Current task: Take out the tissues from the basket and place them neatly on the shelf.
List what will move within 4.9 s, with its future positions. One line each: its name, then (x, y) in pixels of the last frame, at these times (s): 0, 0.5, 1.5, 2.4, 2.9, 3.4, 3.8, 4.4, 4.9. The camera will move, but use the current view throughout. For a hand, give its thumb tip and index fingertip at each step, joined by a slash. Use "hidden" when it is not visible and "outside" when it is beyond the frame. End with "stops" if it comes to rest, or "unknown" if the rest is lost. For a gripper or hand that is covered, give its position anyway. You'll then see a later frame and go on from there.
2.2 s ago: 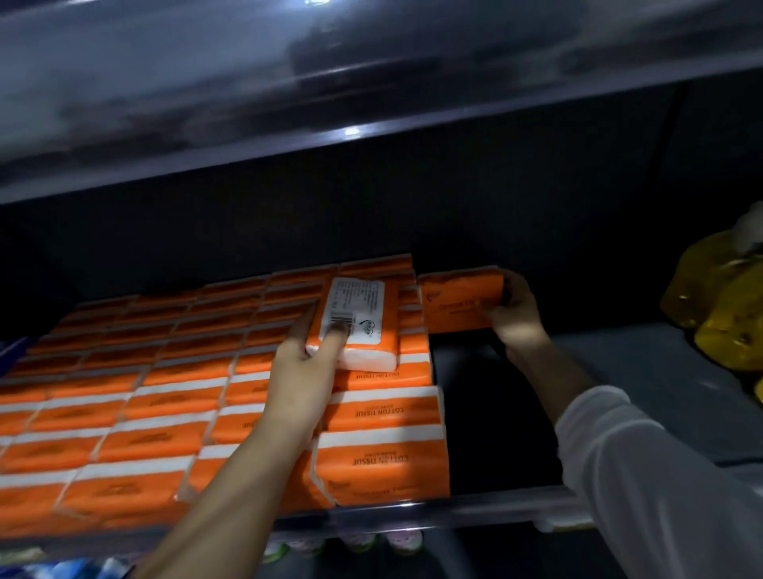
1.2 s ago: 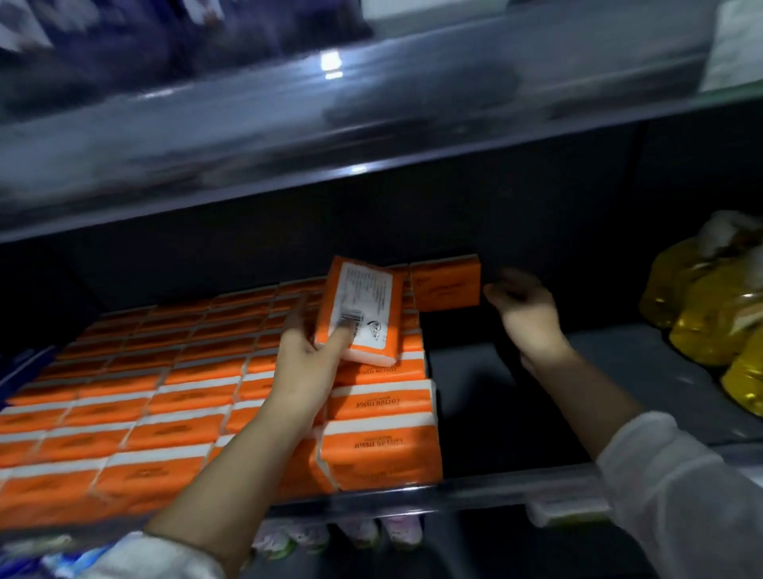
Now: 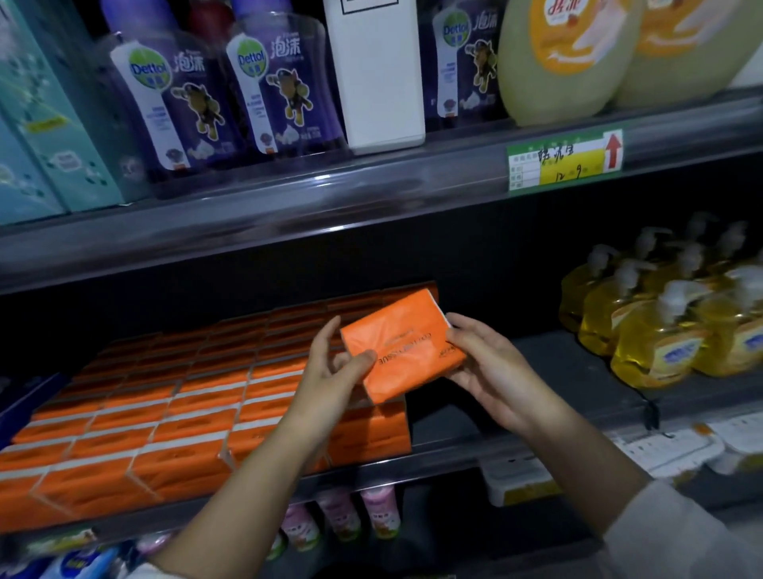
orange tissue pack: (403, 345) (476, 309) (413, 315) hidden hidden hidden hidden hidden hidden
left hand: (372, 350)/(343, 312) (388, 361)/(369, 324) (369, 351)/(362, 337) outside outside outside outside outside outside
right hand: (445, 329)/(438, 316) (481, 316)/(484, 292) (422, 302)/(412, 287) (76, 562)/(76, 524) outside outside outside outside outside

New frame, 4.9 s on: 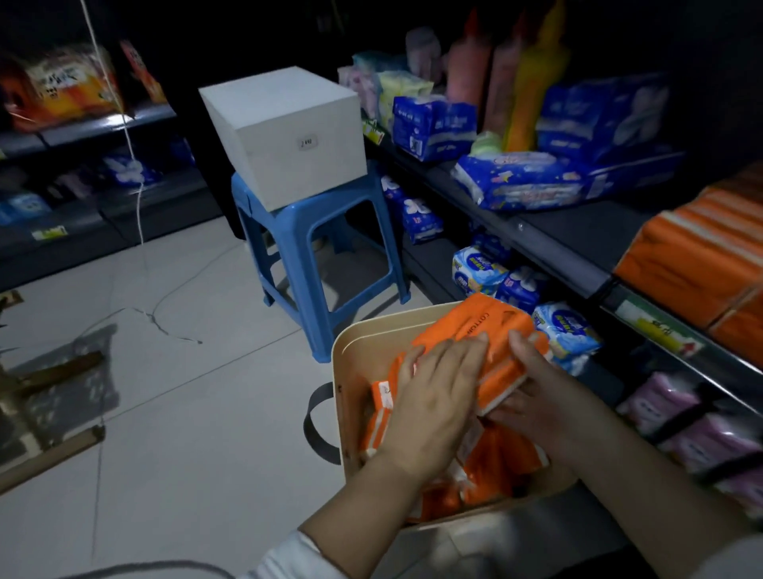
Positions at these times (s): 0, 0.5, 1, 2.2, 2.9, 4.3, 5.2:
orange tissue pack: (498, 364) (549, 372) (652, 380) hidden outside hidden hidden
orange tissue pack: (471, 344) (520, 350) (554, 351) outside outside outside hidden
left hand: (470, 402)/(478, 336) (523, 350)/(467, 297) (628, 377)/(600, 354) unknown
right hand: (502, 335)/(482, 339) (554, 357)/(553, 331) (704, 399)/(677, 345) unknown

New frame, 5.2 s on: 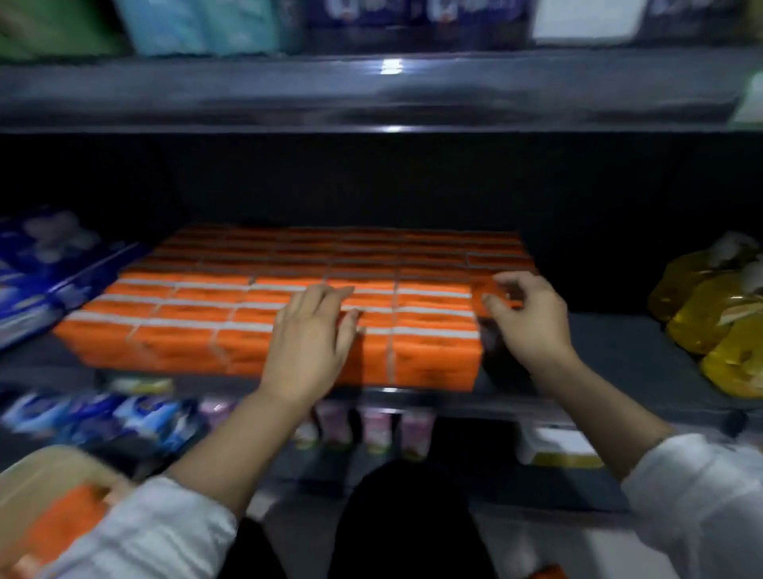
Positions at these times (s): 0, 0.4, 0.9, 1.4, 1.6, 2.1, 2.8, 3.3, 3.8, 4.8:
orange tissue pack: hidden outside outside outside outside (22, 540) (119, 460) (123, 464) (77, 470) (161, 373)
orange tissue pack: hidden (134, 547) (134, 547) (134, 547) (134, 547) (134, 547) (139, 546) (126, 573) (19, 578) (12, 380)
left hand: (352, 312)/(347, 295) outside outside outside outside outside (133, 520)/(123, 511) (113, 560)/(101, 539) outside (101, 377)/(108, 362)
right hand: (487, 295)/(490, 279) (150, 414)/(150, 391) (41, 529)/(52, 503) (64, 514)/(84, 487) (40, 516)/(76, 498) (50, 518)/(54, 507) (125, 453)/(140, 418) (130, 456)/(145, 425) (98, 461)/(94, 442) (194, 407)/(203, 371)

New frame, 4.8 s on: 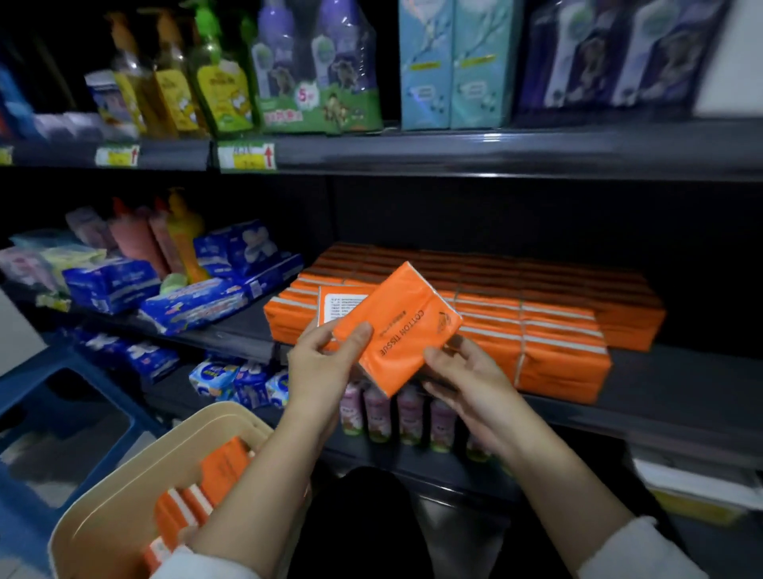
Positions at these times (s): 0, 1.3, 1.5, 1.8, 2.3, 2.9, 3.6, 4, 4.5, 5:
orange tissue pack: (399, 327) (646, 343) (630, 331) (626, 333) hidden hidden (650, 318) (650, 318) (650, 318) hidden
orange tissue pack: (346, 310) (535, 305) (537, 303) (542, 300) (623, 286) (669, 346) (713, 377) (650, 350) (643, 349) (659, 348)
left hand: (376, 320)/(366, 316) (539, 333)/(525, 295) (541, 327)/(529, 294) (532, 304)/(534, 295) (599, 303)/(609, 239) (590, 338)/(607, 296) (588, 384)/(590, 333) (557, 362)/(558, 322) (562, 356)/(560, 317) (383, 398)/(379, 378)
right hand: (422, 351)/(419, 332) (671, 333)/(653, 318) (647, 320)/(626, 307) (644, 324)/(629, 303) (673, 287)/(639, 310) (713, 339)/(697, 325) (738, 393)/(746, 373) (667, 368)/(678, 353) (662, 364)/(677, 354) (548, 362)/(547, 343)

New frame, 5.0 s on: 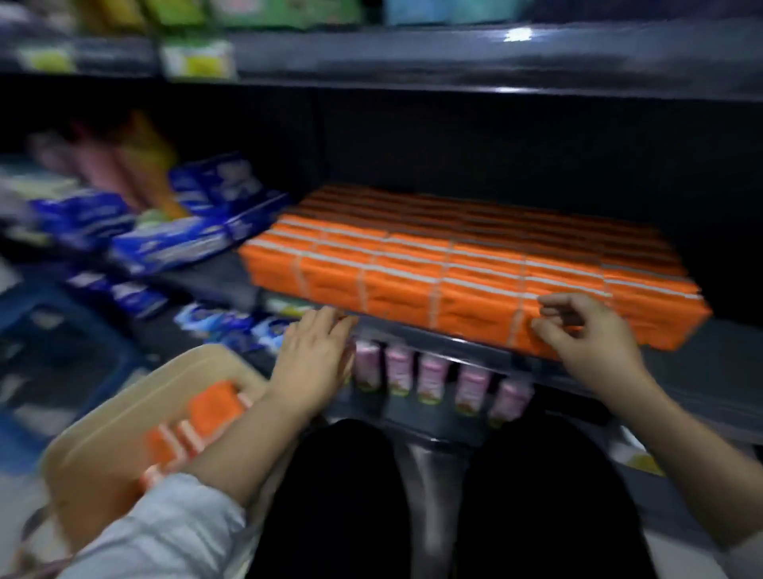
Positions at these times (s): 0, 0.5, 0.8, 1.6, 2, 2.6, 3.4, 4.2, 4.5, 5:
orange tissue pack: hidden (102, 553) (126, 527) (127, 454) (164, 422) (170, 397) (238, 374) (248, 349) (313, 314) (424, 313)
orange tissue pack: hidden (214, 484) (214, 484) (214, 484) (214, 484) (216, 481) (218, 477) (151, 346) (231, 314) (366, 315)
left hand: (350, 355)/(349, 334) (98, 489)/(95, 480) (137, 515)/(134, 502) (120, 469)/(115, 454) (150, 445)/(153, 424) (178, 416)/(179, 398) (223, 477)/(216, 485) (143, 386)/(137, 353) (243, 351)/(236, 334) (353, 327)/(323, 263)
right hand: (532, 324)/(533, 303) (208, 381)/(204, 366) (191, 412)/(191, 399) (203, 405)/(216, 395) (190, 402)/(190, 414) (189, 387)/(187, 397) (249, 367)/(243, 360) (266, 335)/(260, 337) (325, 302)/(317, 296) (433, 296)/(425, 290)

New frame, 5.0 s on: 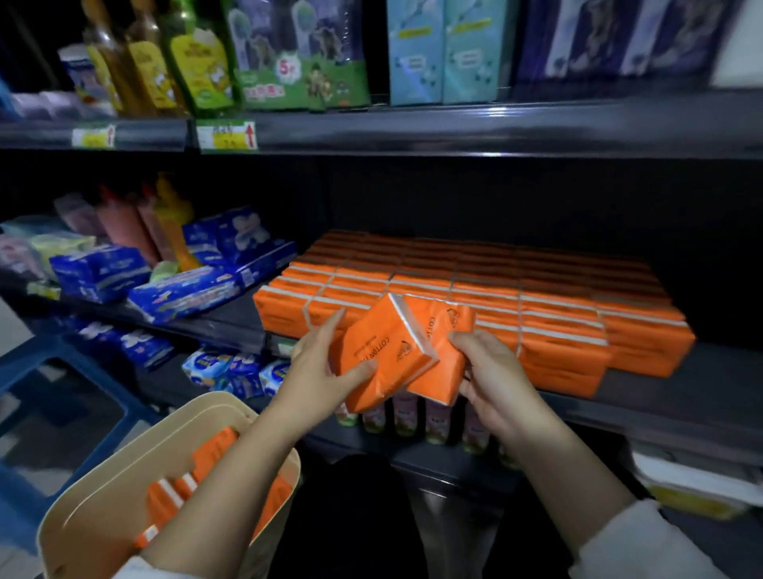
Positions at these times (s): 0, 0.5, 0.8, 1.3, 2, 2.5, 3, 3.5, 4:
orange tissue pack: (439, 349) (478, 345) (554, 338) (702, 379) (643, 358) (668, 337) stops
orange tissue pack: (384, 352) (422, 373) (452, 338) (520, 310) (541, 337) (615, 336) (678, 386) (641, 377) (643, 380)
left hand: (373, 364)/(343, 305) (432, 387)/(424, 350) (456, 333)/(456, 324) (517, 313)/(524, 314) (542, 344)/(546, 340) (615, 350)/(606, 334) (528, 367)/(548, 345) (532, 355)/(548, 339) (530, 365)/(548, 334)
right hand: (446, 332)/(438, 327) (486, 329)/(482, 328) (575, 316)/(563, 316) (685, 368)/(686, 337) (628, 346)/(638, 315) (654, 332)/(642, 303) (691, 390)/(697, 361) (651, 370)/(646, 337) (652, 379)/(652, 341)

